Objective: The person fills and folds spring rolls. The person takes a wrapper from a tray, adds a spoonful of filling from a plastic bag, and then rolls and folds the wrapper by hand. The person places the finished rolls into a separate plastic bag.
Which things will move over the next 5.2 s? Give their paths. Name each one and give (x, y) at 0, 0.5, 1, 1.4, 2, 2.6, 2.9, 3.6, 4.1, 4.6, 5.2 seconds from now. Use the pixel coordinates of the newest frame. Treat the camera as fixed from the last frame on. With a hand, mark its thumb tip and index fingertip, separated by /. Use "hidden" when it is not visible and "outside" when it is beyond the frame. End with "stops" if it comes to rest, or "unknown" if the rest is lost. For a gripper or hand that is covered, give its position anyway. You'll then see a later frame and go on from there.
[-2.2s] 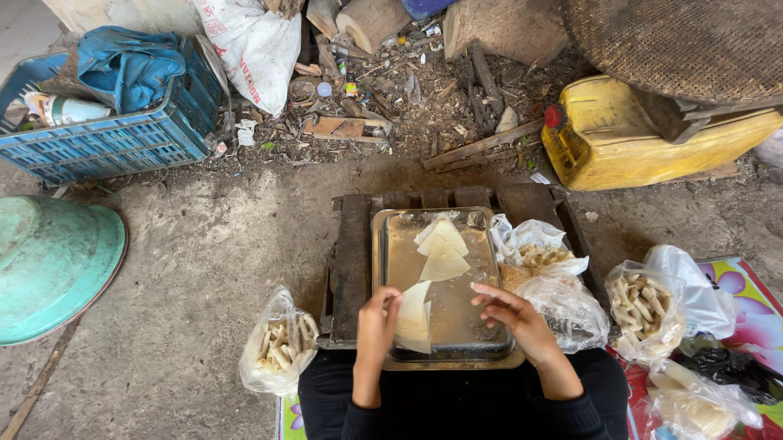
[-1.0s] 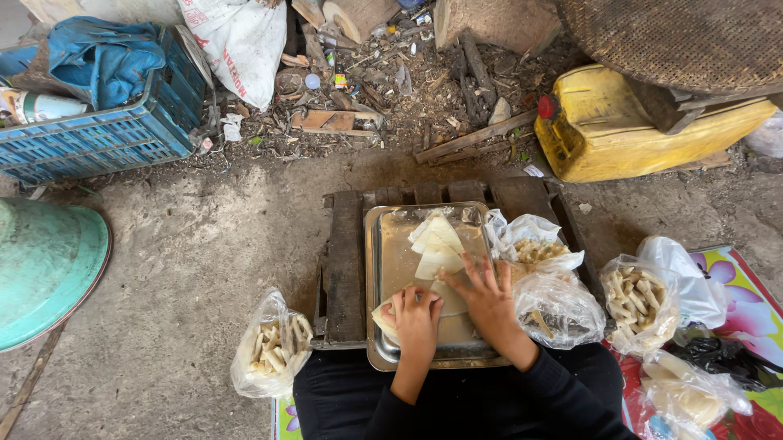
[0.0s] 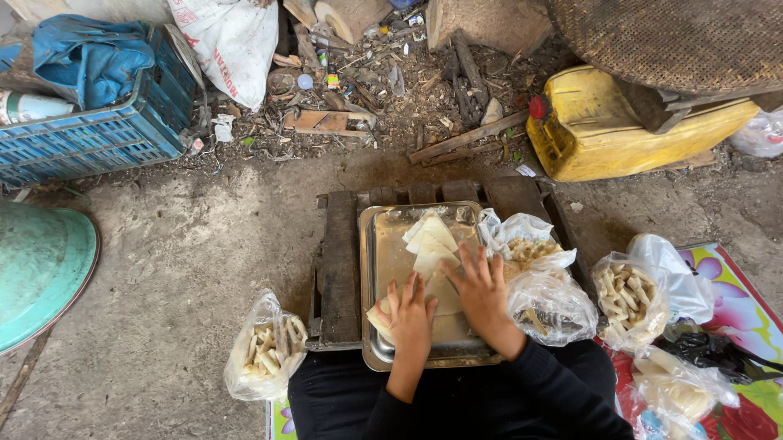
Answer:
pale plastic spoon: (536, 321) (533, 322) (531, 322) (549, 315) (488, 316) (454, 306) (540, 329) (548, 317) stops
left hand: (435, 301)/(419, 277) (437, 301)/(419, 279) (430, 299)/(418, 285) (427, 311)/(414, 295) (425, 312)/(412, 299) (429, 311)/(418, 295) (431, 312)/(435, 297) (435, 314)/(438, 296) (433, 309)/(432, 305) (433, 312)/(431, 308) (433, 316)/(439, 304)
right hand: (467, 286)/(443, 260) (498, 280)/(479, 247) (535, 334)/(543, 323) (577, 324)/(572, 320) (524, 328)/(519, 321) (486, 330)/(481, 321) (574, 348)/(573, 347) (568, 333)/(572, 311) (468, 329)/(471, 320) (454, 311)/(459, 293) (451, 314)/(452, 290)

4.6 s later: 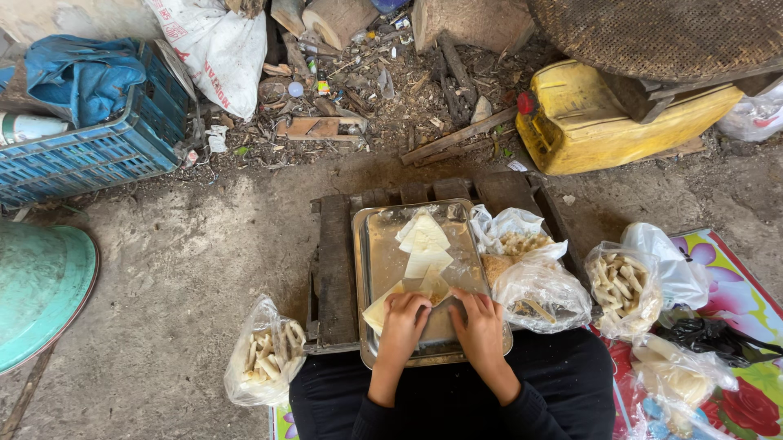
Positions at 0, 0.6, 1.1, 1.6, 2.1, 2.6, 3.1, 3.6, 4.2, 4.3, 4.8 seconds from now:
thin spring roll wrapper: (434, 290) (434, 291) (434, 289) (434, 284) (434, 281) (432, 280) (431, 274) (431, 269) (427, 269) (428, 266) (427, 259)
left hand: (430, 310)/(427, 306) (430, 314)/(436, 302) (428, 298)/(428, 297) (432, 301)/(431, 295) (431, 297)/(429, 294) (424, 292)/(428, 288) (425, 289)/(428, 282) (421, 287)/(427, 282) (424, 280)/(424, 279) (424, 279)/(428, 275) (422, 265)/(422, 258)
right hand: (450, 308)/(455, 290) (448, 311)/(447, 287) (441, 308)/(436, 289) (445, 297)/(442, 289) (441, 290)/(442, 288) (439, 291)/(440, 286) (438, 285)/(438, 282) (440, 277)/(437, 275) (435, 278)/(436, 276) (438, 277)/(434, 273) (440, 268)/(434, 265)

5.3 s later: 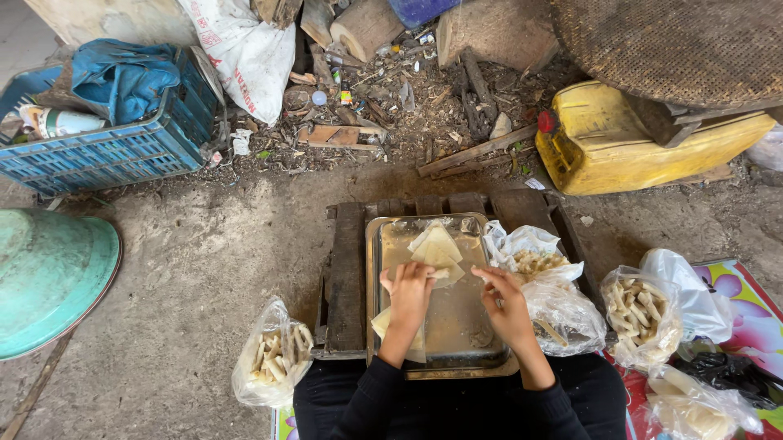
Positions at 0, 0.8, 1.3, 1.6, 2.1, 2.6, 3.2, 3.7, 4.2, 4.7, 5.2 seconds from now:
pale plastic spoon: (551, 330) (551, 330) (551, 330) (551, 330) (553, 332) (565, 328) (570, 346) (496, 339) (569, 345) (562, 331) (526, 348)
thin spring roll wrapper: (437, 274) (344, 328) hidden hidden hidden hidden hidden hidden hidden hidden hidden
thin spring roll wrapper: (444, 269) (444, 269) (444, 269) (444, 269) (447, 268) (473, 321) (471, 327) stops
left hand: (434, 278)/(433, 273) (336, 338)/(335, 332) (314, 343)/(303, 335) (426, 318)/(427, 308) (435, 280)/(432, 279) (461, 346)/(460, 342) stops
right hand: (485, 296)/(474, 269) (516, 335)/(508, 320) (582, 353)/(579, 332) (559, 344)/(564, 333) (563, 341)/(563, 337) (573, 341)/(570, 333) (599, 369)/(587, 364) (520, 364)/(516, 349) (590, 368)/(590, 361) (572, 336)/(574, 337) (558, 369)/(551, 365)

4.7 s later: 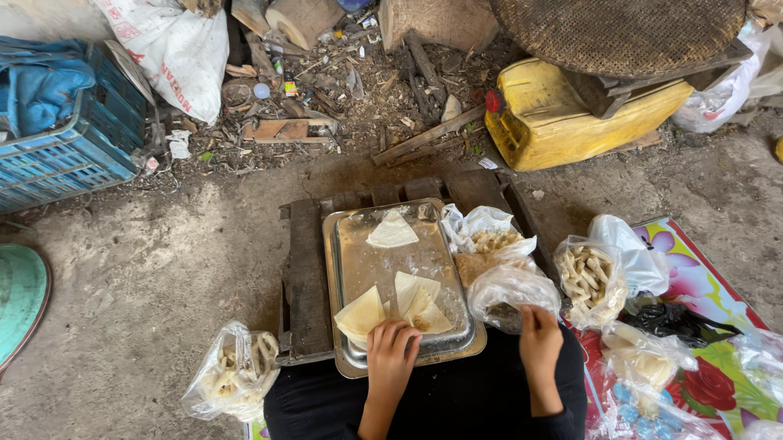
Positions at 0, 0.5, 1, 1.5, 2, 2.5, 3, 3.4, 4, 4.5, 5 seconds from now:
pale plastic spoon: (515, 307) (482, 328) (448, 321) (496, 324) (509, 309) stops
thin spring roll wrapper: (427, 312) (426, 314) (425, 315) (424, 313) (427, 316) (426, 318) (421, 316) (421, 313) (422, 307) (422, 300) (420, 297)
left hand: (419, 337)/(414, 333) (419, 337)/(415, 332) (419, 339)/(412, 317) (418, 339)/(419, 326) (420, 344)/(419, 330) (417, 347)/(416, 334) (415, 346)/(416, 333) (414, 326)/(413, 322) (420, 324)/(416, 314) (420, 315)/(418, 310) (417, 312)/(414, 307)
right hand: (525, 309)/(528, 310) (514, 342)/(508, 340) (478, 338)/(476, 330) (530, 336)/(525, 334) (528, 333)/(544, 312) (447, 346)/(450, 325) (438, 343)/(435, 326) (428, 335)/(423, 316) (430, 317)/(428, 307) stops

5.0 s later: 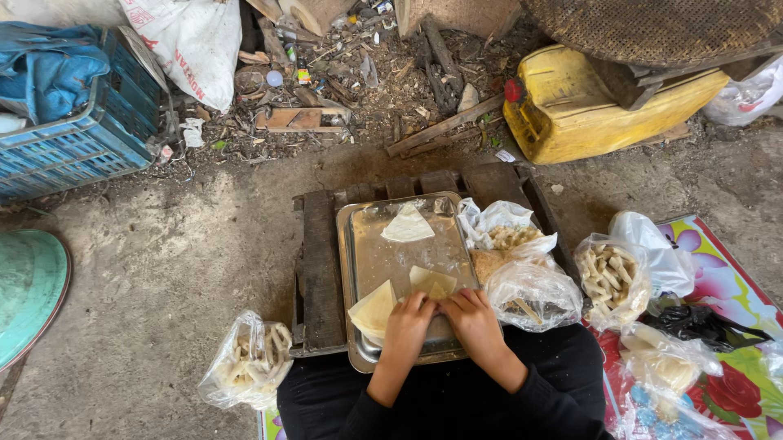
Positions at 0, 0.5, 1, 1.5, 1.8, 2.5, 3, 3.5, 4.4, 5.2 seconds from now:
thin spring roll wrapper: (438, 298) (439, 305) (437, 296) (434, 290) (434, 288) (435, 283) (438, 278) (393, 279) (425, 350) (253, 381)
left hand: (434, 312)/(431, 307) (436, 311)/(432, 307) (430, 307)/(432, 299) (428, 301)/(431, 294) (430, 300)/(431, 294) (431, 292)/(431, 284) (430, 290)/(433, 277) (391, 288)/(385, 281) (421, 360)/(416, 343) (259, 361)/(246, 361)
right hand: (451, 315)/(442, 303) (444, 313)/(441, 303) (454, 307)/(441, 296) (447, 302)/(438, 288) (448, 299)/(437, 287) (441, 289)/(439, 282) (444, 288)/(443, 277) (497, 304)/(501, 292) (444, 368)/(420, 351) (503, 323)/(501, 314)

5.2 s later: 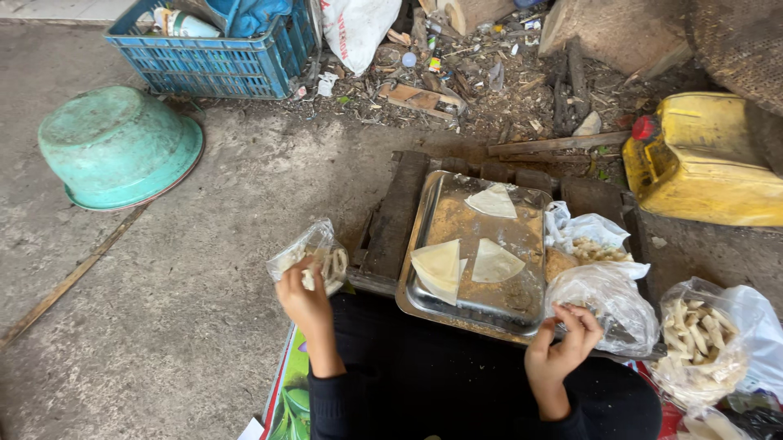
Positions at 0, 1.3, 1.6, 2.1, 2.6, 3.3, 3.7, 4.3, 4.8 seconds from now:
pale plastic spoon: (584, 313) (584, 313) (584, 313) (605, 323) (615, 320) (616, 327) (599, 333) (527, 298) (536, 299)
thin spring roll wrapper: (494, 262) (494, 262) (494, 262) (507, 267) (505, 265) (507, 290) (507, 289) (507, 292) (498, 290)
left hand: (319, 263)/(309, 259) (331, 270)/(328, 267) (359, 272)/(353, 261) (494, 289)/(496, 283) (491, 275)/(489, 273) (491, 315)/(491, 308) (483, 306)/(483, 302) (484, 305)/(484, 302) (491, 309)/(492, 295)
right hand: (551, 318)/(553, 304) (621, 339)/(623, 330) (608, 316)/(623, 311) (618, 327)/(618, 325) (629, 329)/(629, 327) (648, 345)/(640, 342) (630, 360)/(622, 353) (553, 314)/(549, 307) (564, 323)/(561, 316)

